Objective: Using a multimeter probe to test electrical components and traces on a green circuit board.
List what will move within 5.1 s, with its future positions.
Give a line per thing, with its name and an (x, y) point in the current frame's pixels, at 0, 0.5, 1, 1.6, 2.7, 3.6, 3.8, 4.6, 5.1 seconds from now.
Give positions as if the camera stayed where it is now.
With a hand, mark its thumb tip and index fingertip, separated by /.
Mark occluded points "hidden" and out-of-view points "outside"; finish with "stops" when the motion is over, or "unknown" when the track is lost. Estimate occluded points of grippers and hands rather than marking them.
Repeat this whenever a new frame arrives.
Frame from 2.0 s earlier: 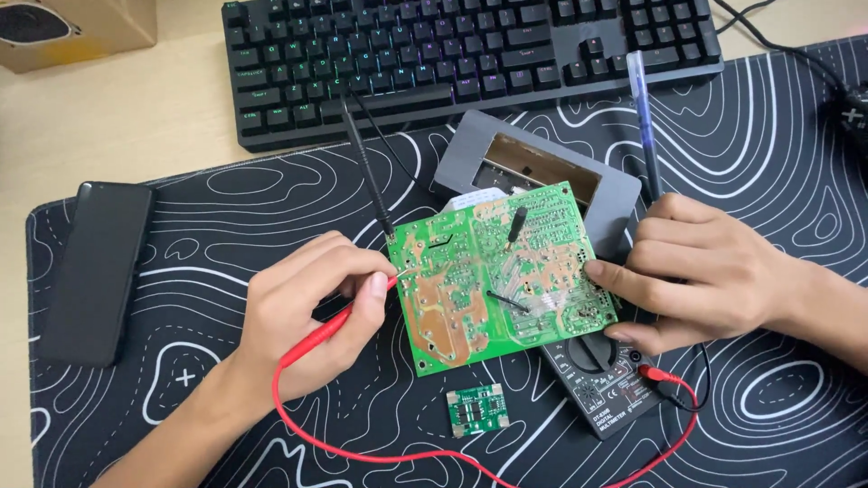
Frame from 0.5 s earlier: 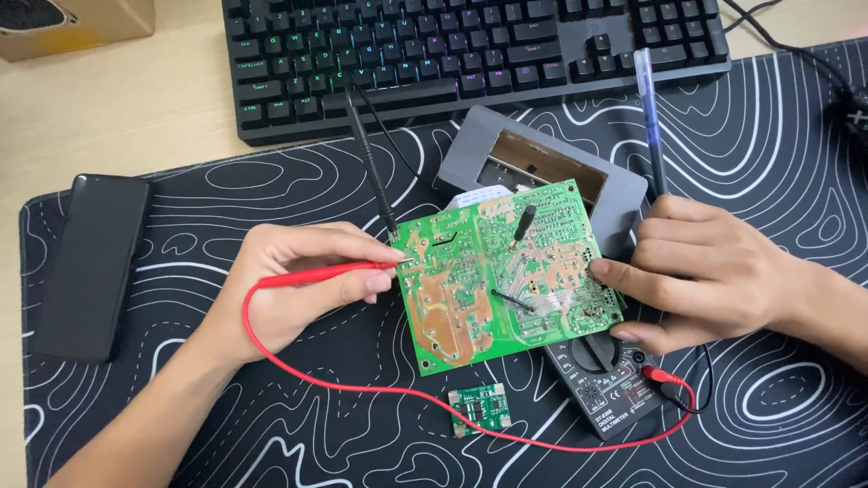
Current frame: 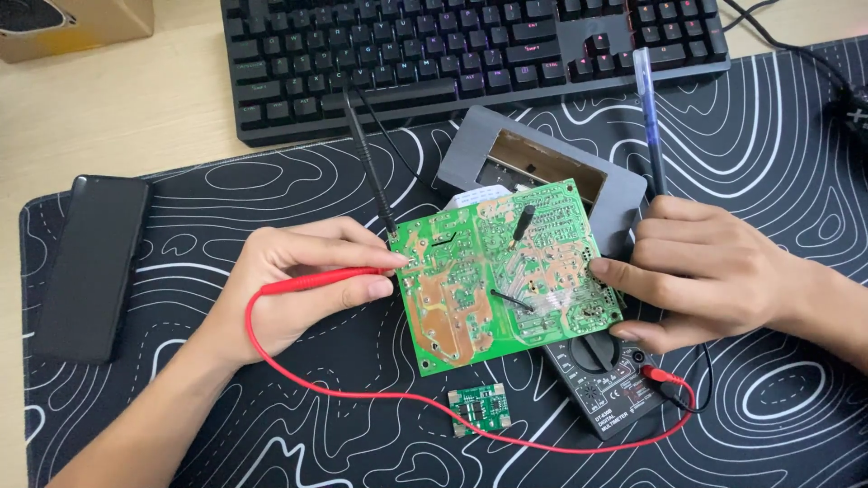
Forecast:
red multimeter probe: (330, 278) (336, 280) (345, 287) (344, 284) (334, 286) (322, 294) stops

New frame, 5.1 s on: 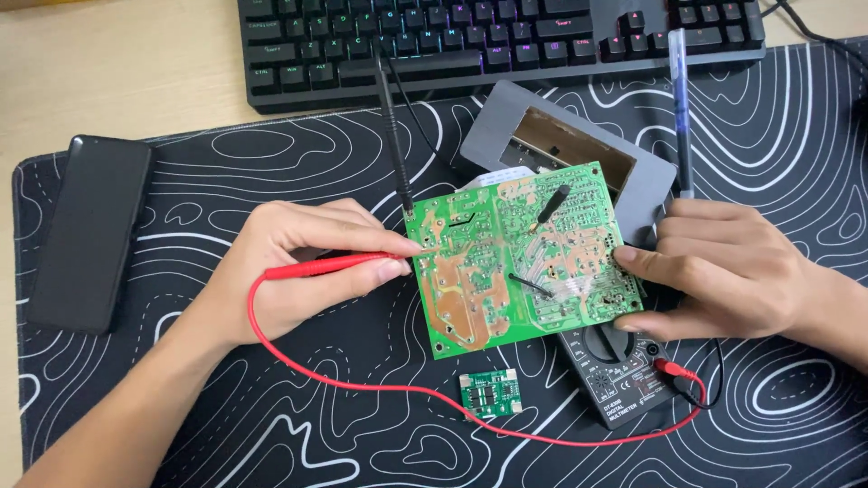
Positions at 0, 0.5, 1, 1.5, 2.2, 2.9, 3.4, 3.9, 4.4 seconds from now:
red multimeter probe: (336, 264) (329, 263) (335, 264) (332, 253) (343, 246) (357, 257) (353, 261) (344, 265) (342, 267)
left hand: (395, 272)/(416, 251) (392, 269)/(413, 248) (393, 277)/(411, 244) (386, 262)/(413, 233) (372, 256)/(401, 230) (382, 269)/(408, 239) (377, 279)/(406, 244) stops

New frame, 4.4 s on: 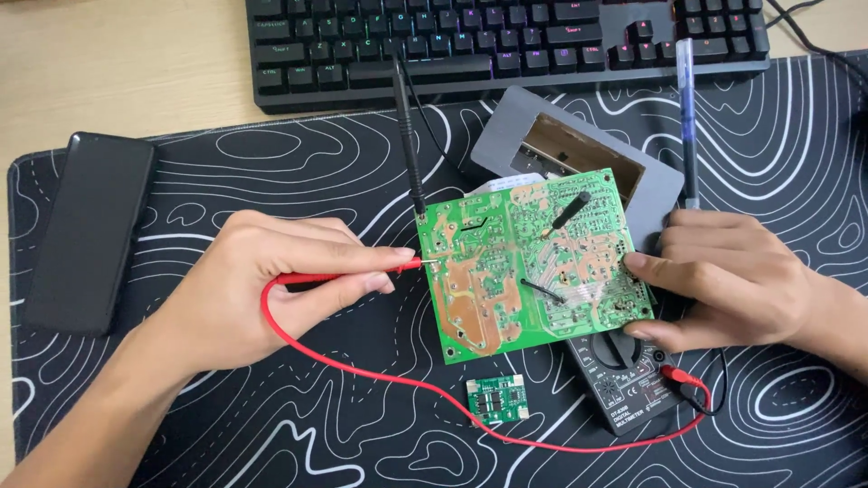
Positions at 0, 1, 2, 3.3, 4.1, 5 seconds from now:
red multimeter probe: (350, 271) (355, 278) (360, 274) (368, 274) (370, 264) (362, 261)
left hand: (379, 284)/(411, 254) (386, 290)/(414, 258) (388, 285)/(417, 256) (398, 277)/(423, 249) (399, 270)/(424, 240) (392, 266)/(420, 238)

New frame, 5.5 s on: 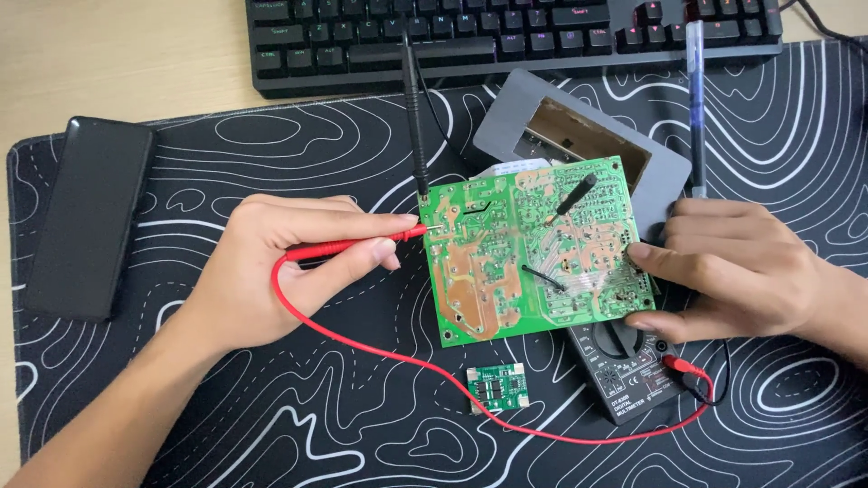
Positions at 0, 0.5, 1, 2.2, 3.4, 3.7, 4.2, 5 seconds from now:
red multimeter probe: (358, 244) (358, 244) (361, 244) (348, 242) (356, 238) (378, 246) (367, 244) (346, 241)
left hand: (389, 252)/(414, 222) (388, 252)/(413, 222) (386, 254)/(417, 225) (371, 254)/(402, 227) (388, 251)/(413, 224) (409, 258)/(433, 230) (397, 254)/(423, 230) (372, 249)/(402, 226)

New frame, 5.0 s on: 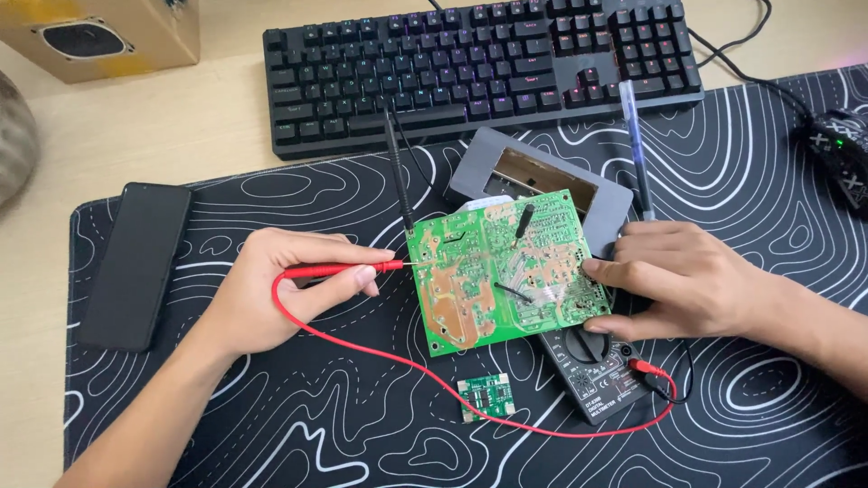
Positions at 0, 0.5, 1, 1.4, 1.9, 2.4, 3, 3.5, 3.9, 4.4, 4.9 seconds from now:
red multimeter probe: (347, 270) (362, 269) (362, 270) (368, 275) (365, 272) (354, 270) (339, 264) (376, 287) (371, 279) (365, 277) (356, 277)
left hand: (369, 275)/(393, 255) (388, 275)/(407, 255) (389, 277)/(409, 253) (394, 281)/(413, 256) (390, 279)/(409, 254) (380, 276)/(399, 255) (362, 270)/(383, 249) (402, 292)/(422, 266) (396, 285)/(416, 260) (390, 284)/(413, 260) (382, 285)/(404, 260)

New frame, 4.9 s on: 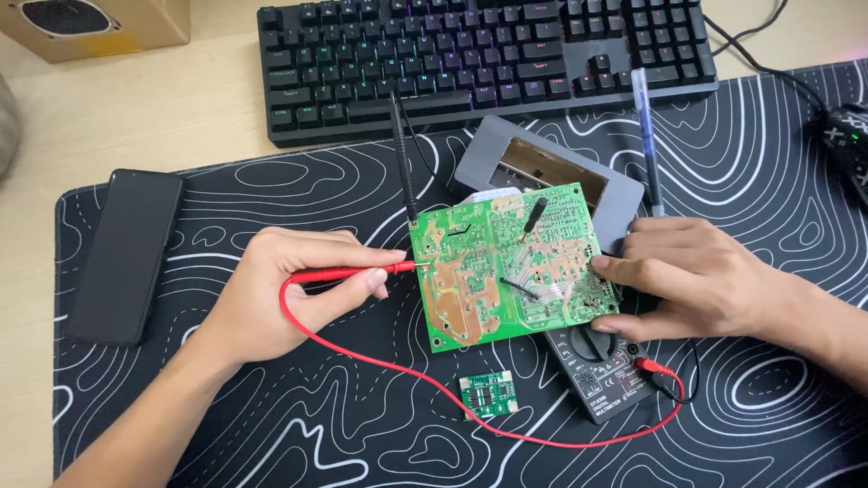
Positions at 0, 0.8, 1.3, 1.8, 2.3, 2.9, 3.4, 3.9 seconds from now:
red multimeter probe: (355, 272) (375, 277) (367, 274) (360, 274) (356, 272) (353, 271) (367, 266) (364, 264)
left hand: (382, 282)/(405, 255) (401, 282)/(423, 258) (392, 279)/(413, 255) (387, 281)/(408, 257) (385, 279)/(407, 256) (380, 276)/(403, 256) (395, 270)/(412, 251) (391, 271)/(410, 248)

